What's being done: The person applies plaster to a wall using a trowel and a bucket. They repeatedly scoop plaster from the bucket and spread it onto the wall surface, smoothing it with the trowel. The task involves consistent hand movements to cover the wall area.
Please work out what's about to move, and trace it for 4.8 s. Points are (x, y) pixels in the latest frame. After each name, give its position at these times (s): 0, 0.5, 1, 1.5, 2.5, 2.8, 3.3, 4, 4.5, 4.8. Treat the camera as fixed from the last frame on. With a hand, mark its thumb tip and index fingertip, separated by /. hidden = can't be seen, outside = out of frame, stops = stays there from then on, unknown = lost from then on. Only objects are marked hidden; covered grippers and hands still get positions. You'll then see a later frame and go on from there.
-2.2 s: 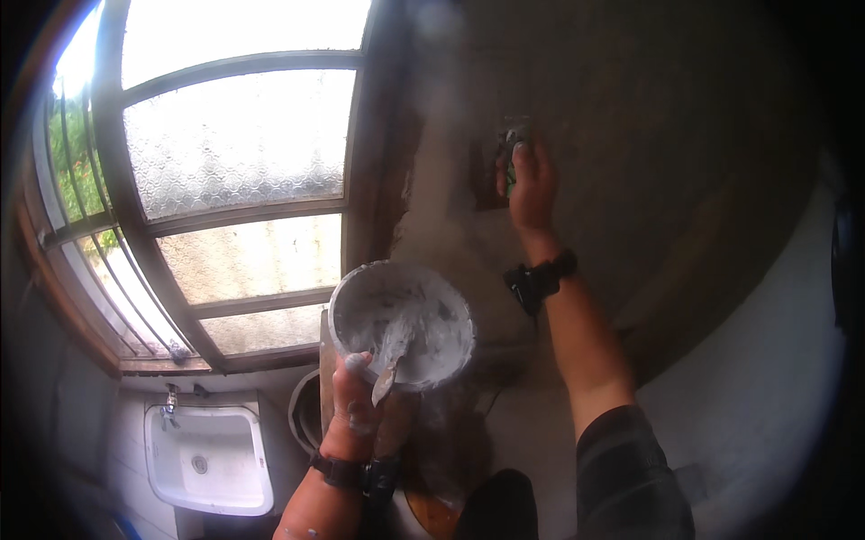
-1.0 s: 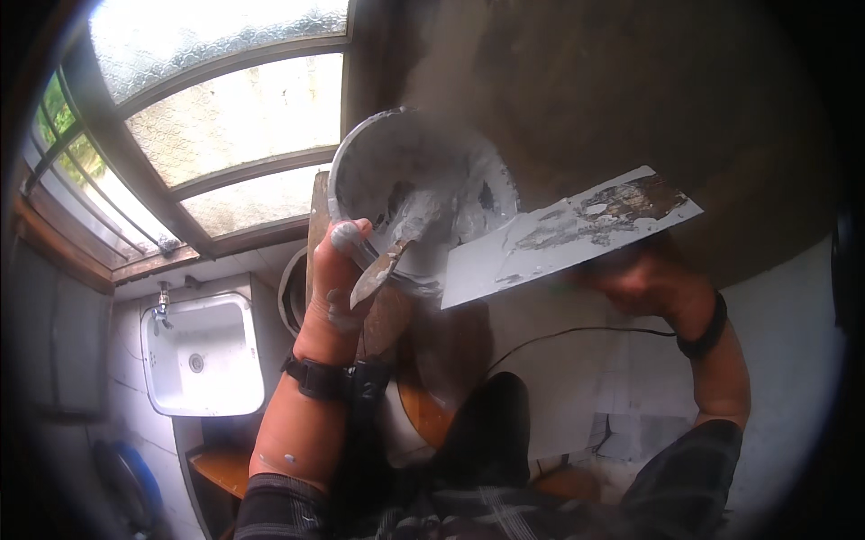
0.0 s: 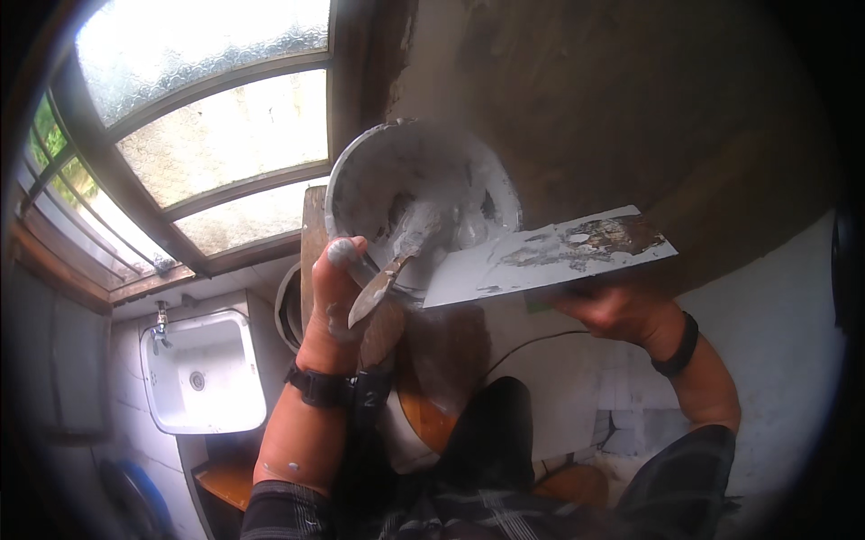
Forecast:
round plaster bucket with brush: (423, 212) (410, 206) (395, 204) (384, 204) (384, 203) (381, 204) (382, 204) (390, 205) stops
green-handled steel trowel: (554, 259) (558, 227) (518, 114) (494, 111) (508, 100) (514, 120) (511, 109) (523, 55) (525, 70) (550, 32)
left hand: (359, 238)/(399, 196) (343, 239)/(366, 201) (335, 244)/(356, 206) (321, 251)/(333, 217) (325, 249)/(335, 216) (325, 250)/(334, 216) (328, 251)/(335, 220) (331, 245)/(349, 210) stops
right hand: (563, 296)/(544, 282) (561, 267)/(547, 250) (521, 137)/(518, 109) (503, 128)/(497, 106) (519, 118)/(509, 104) (521, 134)/(515, 112) (525, 122)/(517, 96) (537, 63)/(530, 43) (539, 73)/(528, 59) (558, 40)/(544, 32)

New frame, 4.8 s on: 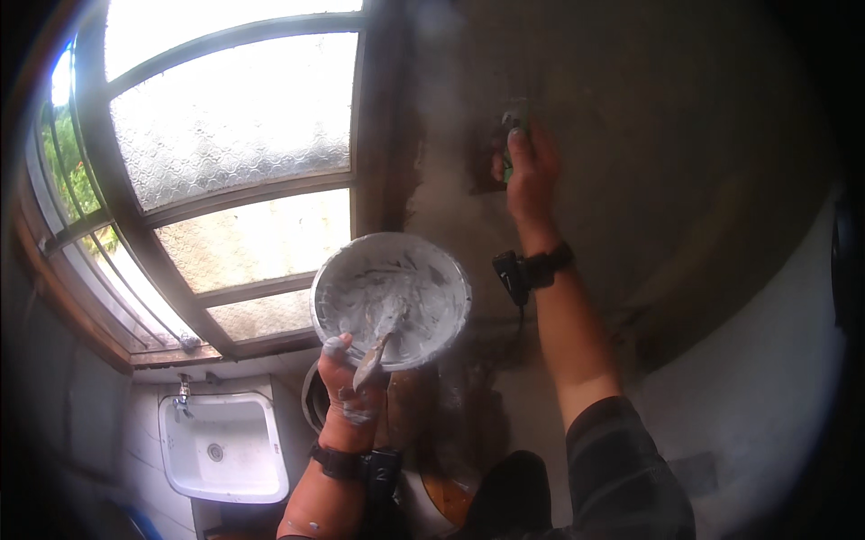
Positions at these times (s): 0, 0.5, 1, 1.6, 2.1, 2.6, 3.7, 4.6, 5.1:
round plaster bucket with brush: (391, 301) (389, 303) (373, 302) stops
green-handled steel trowel: (506, 135) (528, 104) (469, 210) (477, 236) (483, 253) (492, 198) (472, 231) (470, 269) (459, 246)
left hand: (341, 336)/(358, 309) (342, 337)/(357, 305) (318, 342)/(334, 317) (321, 340)/(337, 314) (328, 341)/(337, 313) (326, 338)/(339, 311) (326, 341)/(339, 318) (316, 342)/(333, 320) (317, 341)/(339, 319)
right hand: (512, 142)/(502, 136) (550, 98)/(532, 95) (474, 220)/(473, 198) (482, 251)/(477, 233) (491, 264)/(483, 249) (510, 197)/(501, 189) (480, 245)/(474, 230) (471, 287)/(475, 269) (461, 259)/(465, 240)

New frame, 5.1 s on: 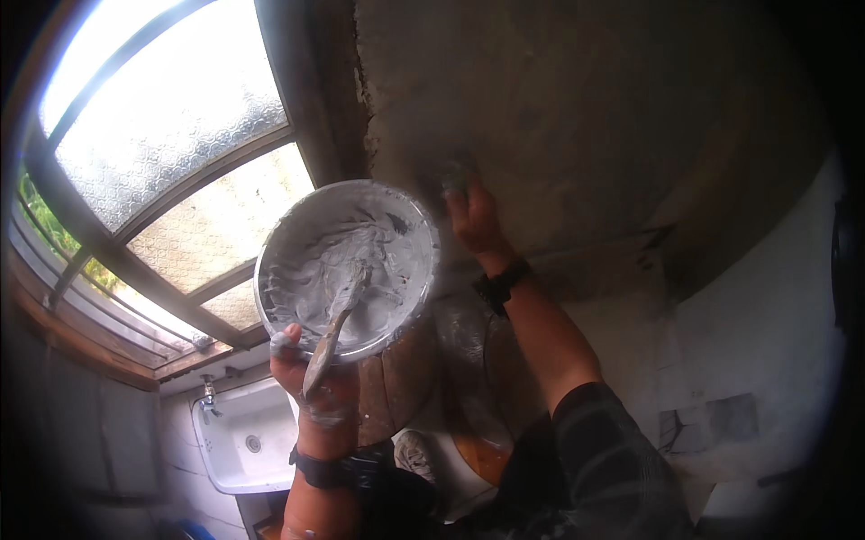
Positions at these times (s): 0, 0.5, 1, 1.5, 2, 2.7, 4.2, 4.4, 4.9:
round plaster bucket with brush: (347, 270) (346, 269) (344, 270) (362, 271) (441, 297) (475, 304) (349, 297) stops
green-handled steel trowel: (449, 177) (469, 183) (491, 127) (577, 212) (568, 299) (605, 313) (498, 218) (482, 200) (489, 243)
left hand: (282, 328)/(310, 295) (289, 328)/(314, 296) (290, 326)/(308, 288) (311, 317)/(327, 260) (392, 328)/(400, 278) (429, 331)/(437, 275) (295, 342)/(308, 318) (289, 346)/(302, 324) (284, 344)/(299, 315)
right hand: (454, 192)/(455, 169) (468, 199)/(466, 169) (494, 161)/(480, 132) (588, 228)/(573, 194) (624, 354)/(588, 327) (634, 361)/(606, 341) (504, 242)/(505, 215) (487, 219)/(484, 194) (493, 259)/(493, 235)

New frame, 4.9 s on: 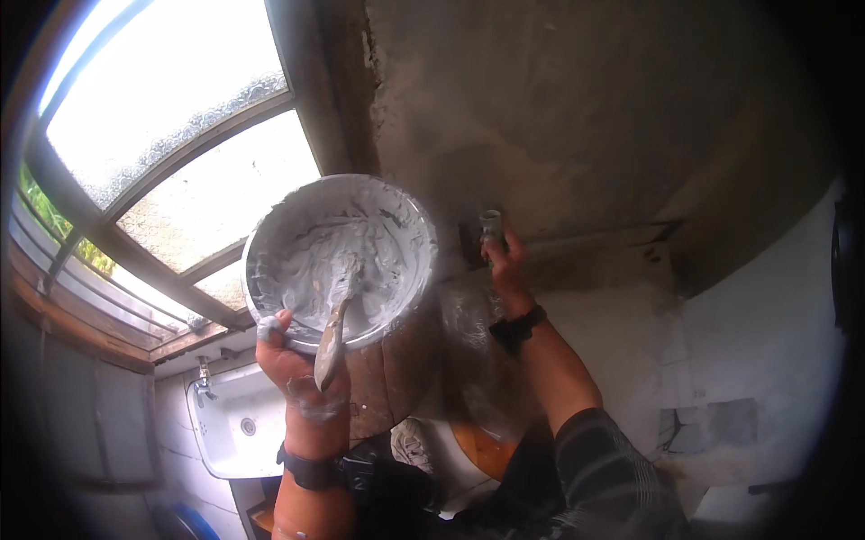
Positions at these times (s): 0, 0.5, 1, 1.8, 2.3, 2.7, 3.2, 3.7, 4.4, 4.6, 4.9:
round plaster bucket with brush: (341, 263) (335, 274) (345, 270) (343, 269) (343, 268) (345, 273) (345, 276) (349, 276) stops
green-handled steel trowel: (484, 221) (471, 228) (470, 206) (460, 228) (480, 228) (494, 195) (490, 242) (484, 253) (490, 253) (527, 213) (499, 251)
left hand: (275, 313)/(292, 286) (295, 338)/(278, 312) (259, 323)/(284, 292) (257, 329)/(283, 298) (266, 320)/(285, 287) (254, 317)/(285, 289) (264, 336)/(280, 308) (263, 338)/(281, 307) (275, 326)/(281, 305) (265, 318)/(292, 297) (261, 316)/(291, 295)
right hand: (488, 237)/(488, 214) (475, 251)/(479, 231) (471, 224)/(478, 200) (462, 249)/(467, 228) (482, 236)/(479, 226) (498, 209)/(494, 198) (497, 256)/(494, 245) (497, 264)/(493, 257) (506, 260)/(500, 252) (536, 227)/(529, 223) (516, 260)/(508, 257)

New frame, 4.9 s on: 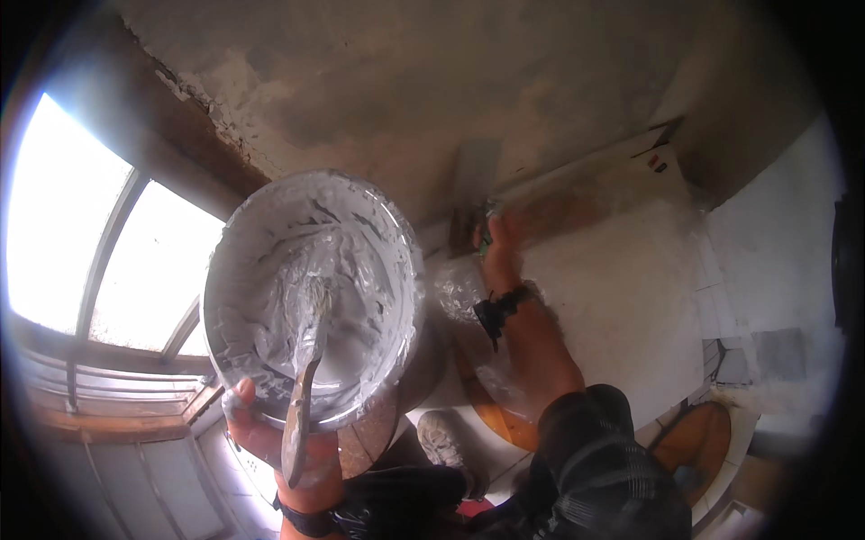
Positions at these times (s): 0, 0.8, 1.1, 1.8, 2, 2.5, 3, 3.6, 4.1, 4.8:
green-handled steel trowel: (477, 209) (527, 155) (492, 179) (482, 195) (525, 164) (516, 175) (489, 196) (467, 178) (505, 144) (514, 175)
left hand: (232, 384)/(258, 343) (234, 382)/(260, 342) (281, 401)/(243, 368) (241, 385)/(251, 356) (237, 391)/(241, 366) (239, 376)/(261, 335) (249, 385)/(252, 354) (237, 386)/(252, 351) (237, 385)/(253, 347) (234, 391)/(254, 358)
right hand: (498, 214)/(489, 213) (550, 162)/(539, 162) (508, 184)/(500, 188) (500, 192)/(493, 200) (546, 166)/(537, 169) (540, 174)/(532, 174) (516, 193)/(508, 194) (497, 176)/(482, 181) (526, 146)/(518, 151) (539, 177)/(525, 179)

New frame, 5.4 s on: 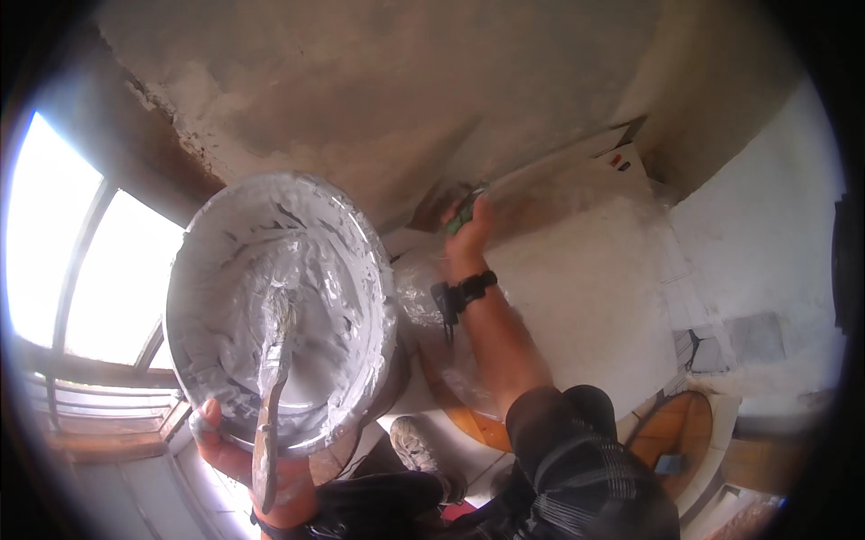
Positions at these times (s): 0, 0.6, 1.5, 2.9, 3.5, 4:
round plaster bucket with brush: (281, 315) (278, 321) (282, 317) (288, 313) (438, 314) (602, 337)
green-handled steel trowel: (451, 193) (462, 202) (434, 229) (435, 202) (536, 155) (672, 187)
left hand: (209, 393)/(221, 367) (207, 415)/(212, 388) (208, 414)/(212, 382) (214, 404)/(229, 364) (361, 381)/(407, 328) (538, 380)/(534, 304)
right hand: (483, 197)/(469, 199) (492, 205)/(478, 206) (455, 226)/(450, 230) (454, 202)/(447, 204) (551, 152)/(537, 164) (692, 206)/(661, 200)

